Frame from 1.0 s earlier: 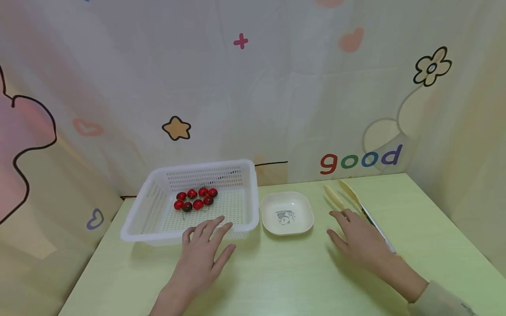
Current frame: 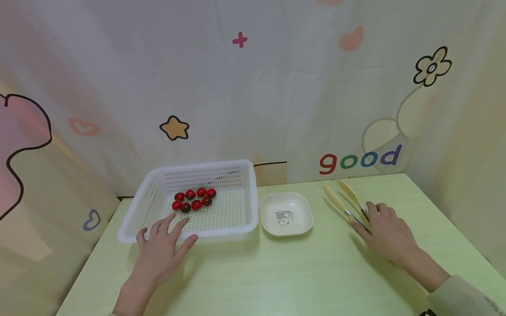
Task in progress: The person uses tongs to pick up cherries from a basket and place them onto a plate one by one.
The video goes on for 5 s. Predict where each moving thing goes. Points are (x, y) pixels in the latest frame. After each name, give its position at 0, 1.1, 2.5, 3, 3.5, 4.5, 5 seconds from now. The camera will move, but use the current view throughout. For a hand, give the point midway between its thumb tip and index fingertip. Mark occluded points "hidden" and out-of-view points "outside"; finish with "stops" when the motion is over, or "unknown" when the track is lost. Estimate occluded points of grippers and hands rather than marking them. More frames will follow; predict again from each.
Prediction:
yellow-tipped metal tongs: (361, 219) (361, 219) (353, 210) (346, 206) (333, 199) (296, 189) (270, 189)
left hand: (200, 222) (191, 231) stops
right hand: (355, 211) (358, 222) (349, 210) (341, 205) (326, 195) (290, 186) (267, 187)

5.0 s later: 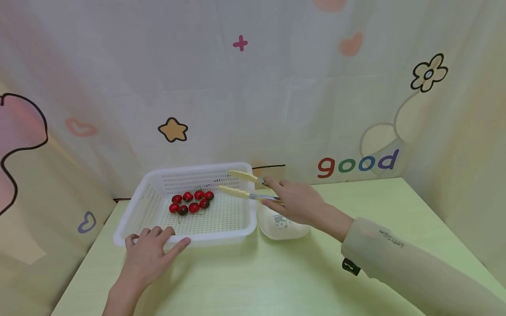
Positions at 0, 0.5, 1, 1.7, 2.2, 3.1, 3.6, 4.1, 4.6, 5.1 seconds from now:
yellow-tipped metal tongs: (269, 191) (258, 188) (247, 188) (238, 186) (233, 190) (230, 197) (230, 197) (230, 192) (236, 188) (247, 186)
red cherry: (209, 196) (209, 196) (209, 196) (209, 196) (209, 196) (209, 196) (208, 194) (204, 189) (205, 184) (211, 180)
right hand: (265, 190) (256, 189) (246, 188) (238, 188) (236, 193) (235, 201) (235, 200) (233, 194) (237, 189) (246, 187)

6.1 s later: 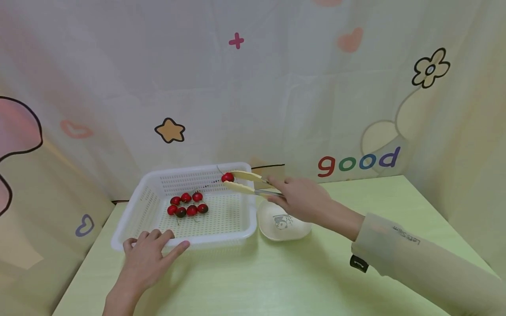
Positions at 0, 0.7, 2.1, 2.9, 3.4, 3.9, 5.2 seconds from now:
yellow-tipped metal tongs: (269, 188) (296, 193) (312, 218) (313, 218) (312, 210) (307, 196) (262, 189)
red cherry: (228, 178) (252, 180) (273, 210) (273, 215) stops
right hand: (269, 189) (294, 193) (309, 216) (310, 217) (308, 207) (303, 195) (261, 190)

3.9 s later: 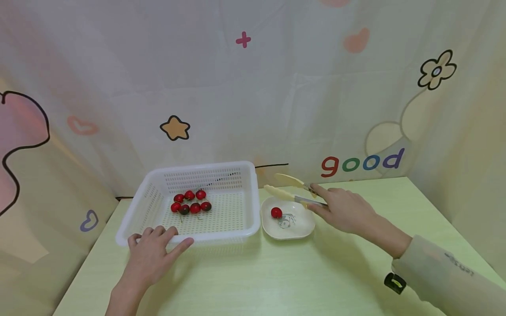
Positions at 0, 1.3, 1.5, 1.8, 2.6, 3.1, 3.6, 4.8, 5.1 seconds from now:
yellow-tipped metal tongs: (311, 196) (266, 188) (257, 188) (247, 190) (234, 199) (231, 202) (229, 202) (230, 199) (232, 195)
dark red cherry: (206, 206) (206, 206) (206, 206) (206, 206) (206, 206) (206, 206) (206, 206) (204, 200) (205, 196)
right hand: (307, 195) (265, 189) (258, 188) (249, 191) (241, 202) (239, 203) (237, 205) (237, 202) (238, 198)

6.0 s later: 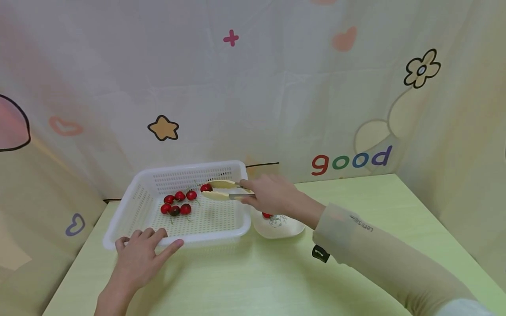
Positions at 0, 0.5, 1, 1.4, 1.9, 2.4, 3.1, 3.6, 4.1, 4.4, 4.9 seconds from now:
yellow-tipped metal tongs: (243, 190) (253, 192) (264, 195) (278, 196) (297, 200) (307, 212) (311, 225) (310, 226) (309, 223) (309, 215) (302, 204)
dark red cherry: (206, 189) (213, 186) (223, 186) (234, 185) (254, 187) (265, 200) (271, 218) (269, 222) (265, 227) stops
right hand: (243, 191) (253, 192) (264, 196) (277, 196) (295, 199) (304, 210) (308, 222) (308, 224) (307, 220) (306, 213) (301, 203)

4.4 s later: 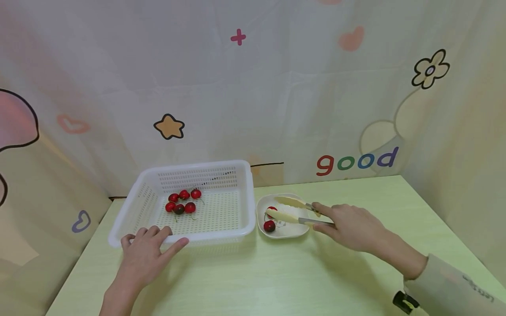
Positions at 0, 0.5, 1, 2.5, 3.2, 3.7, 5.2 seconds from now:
yellow-tipped metal tongs: (314, 215) (307, 204) (289, 198) (227, 194) (218, 199) stops
right hand: (311, 213) (306, 203) (289, 199) (232, 197) (226, 203) stops

